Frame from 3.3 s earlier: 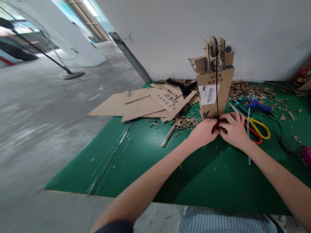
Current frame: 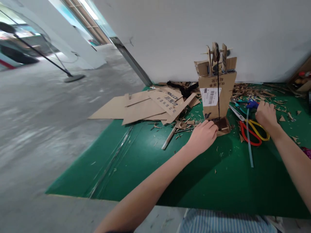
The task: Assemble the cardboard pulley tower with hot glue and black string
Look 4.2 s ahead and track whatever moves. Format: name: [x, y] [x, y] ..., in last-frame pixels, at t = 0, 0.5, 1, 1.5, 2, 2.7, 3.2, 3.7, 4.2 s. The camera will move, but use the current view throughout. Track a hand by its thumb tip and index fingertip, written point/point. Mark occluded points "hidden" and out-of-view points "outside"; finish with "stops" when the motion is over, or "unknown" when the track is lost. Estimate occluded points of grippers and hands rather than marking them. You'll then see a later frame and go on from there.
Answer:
cardboard pulley tower: [216, 93] [216, 90] [214, 86] [215, 84] stops
blue hot glue gun: [253, 105] [254, 108] [238, 140] [235, 139] stops
left hand: [216, 130]/[215, 133] [214, 128]/[214, 130] [213, 126]/[213, 122] [213, 126]/[214, 124] stops
right hand: [259, 111]/[261, 104] [257, 114]/[259, 104] [241, 141]/[237, 131] stops

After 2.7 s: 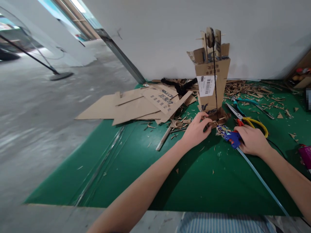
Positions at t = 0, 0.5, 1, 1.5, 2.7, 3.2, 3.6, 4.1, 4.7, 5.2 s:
blue hot glue gun: [233, 138] [233, 138] [232, 138] [232, 138] [266, 122] [258, 108] stops
right hand: [238, 139]/[235, 131] [238, 138]/[234, 131] [238, 139]/[235, 131] [238, 138]/[234, 131] [258, 127]/[264, 111] [262, 112]/[267, 103] [260, 112]/[264, 102] [220, 124]/[214, 119] [219, 124]/[215, 122] [221, 125]/[214, 119]

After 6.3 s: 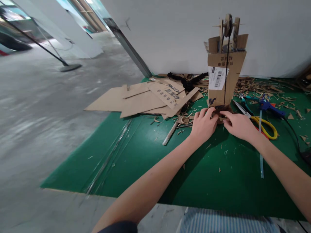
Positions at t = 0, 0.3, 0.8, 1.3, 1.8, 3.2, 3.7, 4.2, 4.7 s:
right hand: [225, 120]/[220, 113] [225, 121]/[220, 116] [226, 124]/[220, 114] [226, 127]/[219, 116] [225, 127]/[218, 116] [228, 119]/[224, 112] [225, 116]/[226, 118] [206, 173]/[211, 174] [243, 113]/[249, 118]

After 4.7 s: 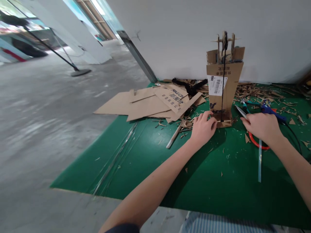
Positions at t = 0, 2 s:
cardboard pulley tower: [223, 84] [218, 93]
left hand: [214, 123]/[214, 124] [197, 97]/[209, 97]
right hand: [244, 118]/[250, 123] [242, 124]/[244, 128]

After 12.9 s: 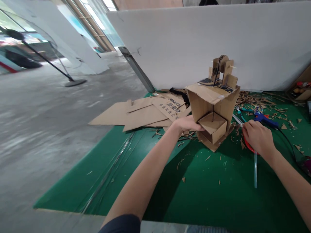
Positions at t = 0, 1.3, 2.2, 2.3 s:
left hand: [203, 132]/[210, 124] [204, 131]/[211, 120] [208, 138]/[209, 124] [206, 137]/[206, 121]
right hand: [244, 129]/[245, 130] [239, 134]/[238, 134] stops

